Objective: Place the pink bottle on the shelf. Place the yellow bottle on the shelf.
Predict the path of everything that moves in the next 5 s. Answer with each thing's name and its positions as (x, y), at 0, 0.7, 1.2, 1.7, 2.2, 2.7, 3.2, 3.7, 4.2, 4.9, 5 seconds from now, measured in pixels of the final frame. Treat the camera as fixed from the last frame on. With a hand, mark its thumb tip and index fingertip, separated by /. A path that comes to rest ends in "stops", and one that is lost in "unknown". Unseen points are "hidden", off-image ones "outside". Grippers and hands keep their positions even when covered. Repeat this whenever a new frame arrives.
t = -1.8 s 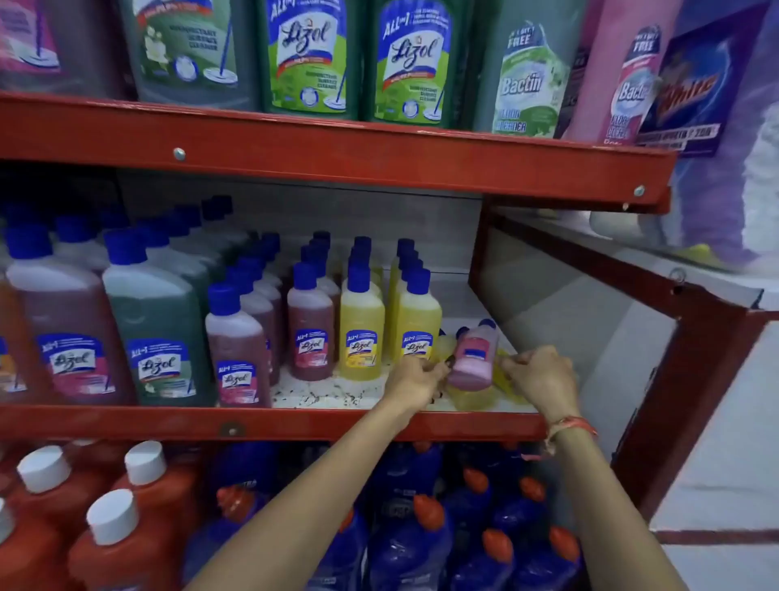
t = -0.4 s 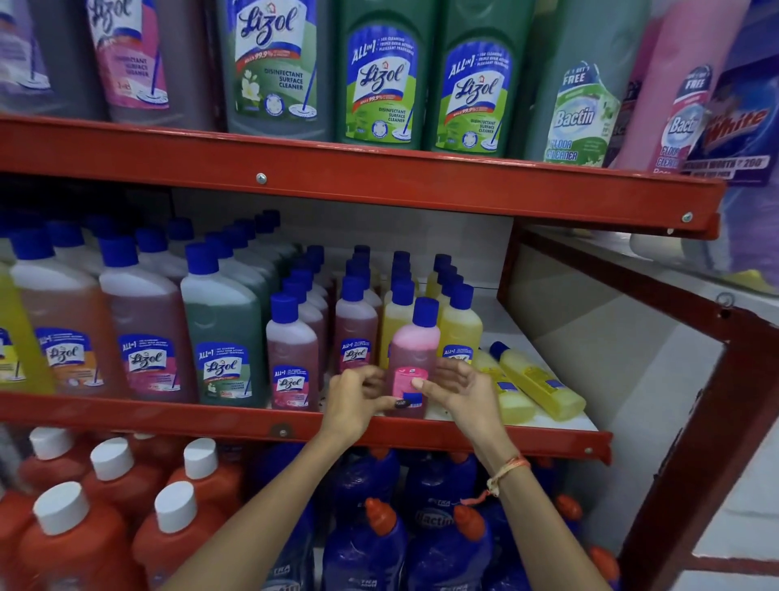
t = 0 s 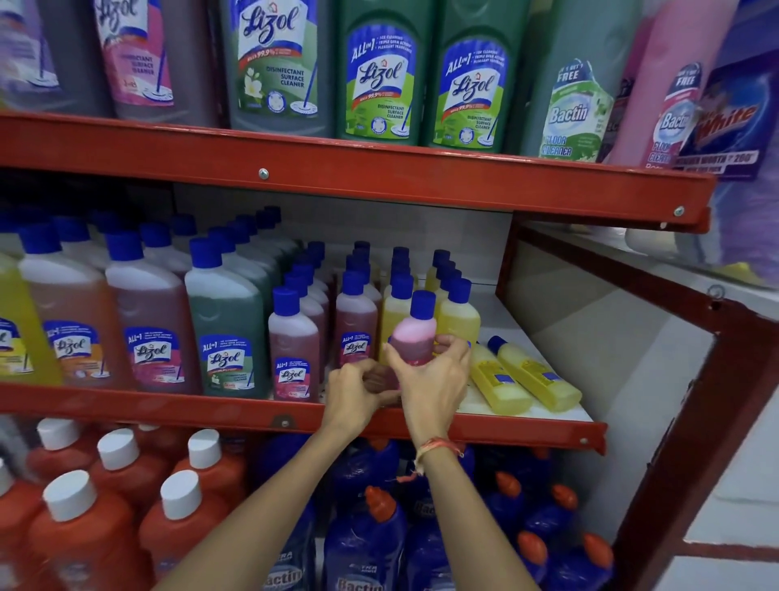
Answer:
small pink Lizol bottle: (413, 345) (391, 346) (382, 348) (365, 349) stops
small yellow Lizol bottle: (497, 381) (497, 381) (497, 381) (497, 381) (500, 381) (507, 361) (445, 355) (441, 348) (427, 355) stops
left hand: (401, 398)/(388, 380) (397, 396)/(376, 360) (369, 387)/(355, 363) (351, 381)/(342, 373) (475, 379)/(472, 390) (489, 393)/(478, 375) (429, 386)/(423, 362) (425, 387)/(418, 368) (423, 399)/(411, 370) (409, 384)/(398, 380) (434, 377)/(426, 378)
right hand: (387, 341)/(437, 338) (381, 355)/(399, 333) (386, 353)/(390, 334) (381, 362)/(391, 336) (509, 374)/(523, 375) (505, 386)/(511, 379) (438, 385)/(450, 369) (413, 346)/(461, 337) (427, 367)/(424, 349) (427, 364)/(430, 338) (447, 356)/(445, 337)

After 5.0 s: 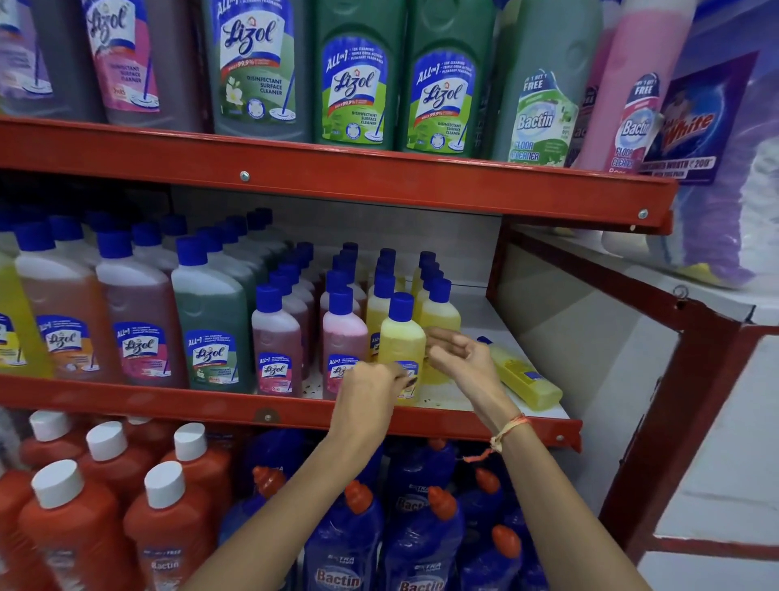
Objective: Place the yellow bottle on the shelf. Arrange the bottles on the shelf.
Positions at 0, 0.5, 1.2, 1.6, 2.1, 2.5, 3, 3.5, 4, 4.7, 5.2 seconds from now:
small pink Lizol bottle: (344, 342) (344, 342) (344, 342) (344, 342) (344, 342) (344, 342) (344, 342) (338, 346) (329, 347) stops
small yellow Lizol bottle: (400, 347) (399, 351) (399, 351) (399, 351) (399, 351) (399, 351) (399, 351) (399, 351) (399, 351) (391, 351) (383, 352)
small yellow Lizol bottle: (523, 378) (519, 373) (486, 355) (491, 356) (466, 356) (457, 355) stops
left hand: (410, 373)/(403, 374) (487, 385)/(483, 384) (474, 387)/(465, 372) (467, 397)/(463, 380) (453, 394)/(435, 372) (438, 388)/(432, 375) (309, 387)/(308, 356) (309, 390)/(312, 367) (304, 393)/(302, 368) (363, 392)/(367, 370) (355, 395)/(358, 371)
right hand: (424, 353)/(423, 334) (509, 362)/(529, 371) (481, 376)/(488, 355) (455, 364)/(479, 365) (473, 369)/(465, 353) (462, 362)/(457, 343) (355, 391)/(359, 360) (345, 393)/(352, 371) (346, 393)/(350, 371) (410, 396)/(412, 373) (402, 394)/(404, 376)

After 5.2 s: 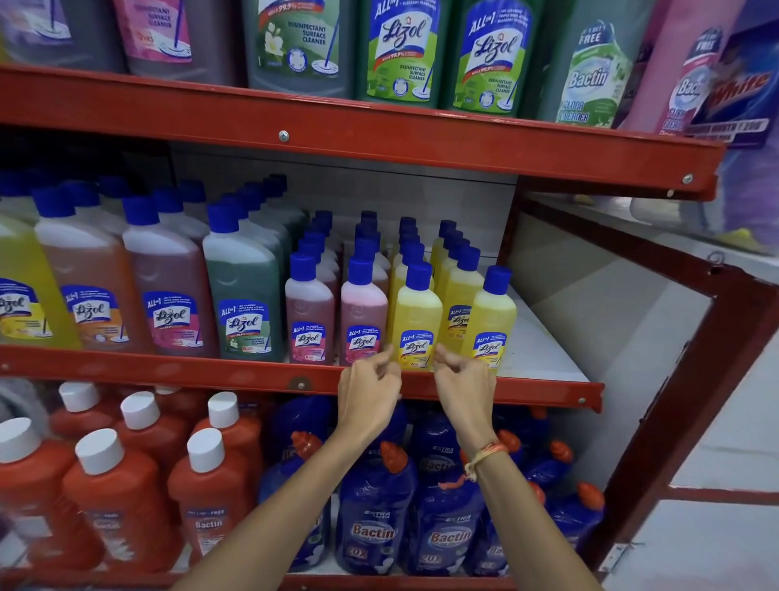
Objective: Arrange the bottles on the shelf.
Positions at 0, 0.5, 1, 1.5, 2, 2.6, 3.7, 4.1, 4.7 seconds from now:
small yellow Lizol bottle: (491, 322) (491, 322) (476, 323) stops
left hand: (393, 362)/(391, 339) (459, 364)/(448, 333) (459, 363)/(451, 343) (460, 365)/(445, 346) (376, 376)/(387, 344) (284, 373)/(281, 336) (138, 363)/(132, 325) (133, 357)/(137, 321) (51, 344)/(59, 309)
right hand: (436, 360)/(436, 344) (521, 364)/(518, 342) (494, 367)/(481, 344) (492, 367)/(479, 345) (441, 366)/(428, 346) (327, 371)/(332, 339) (185, 365)/(201, 323) (183, 359)/(198, 322) (106, 364)/(121, 323)

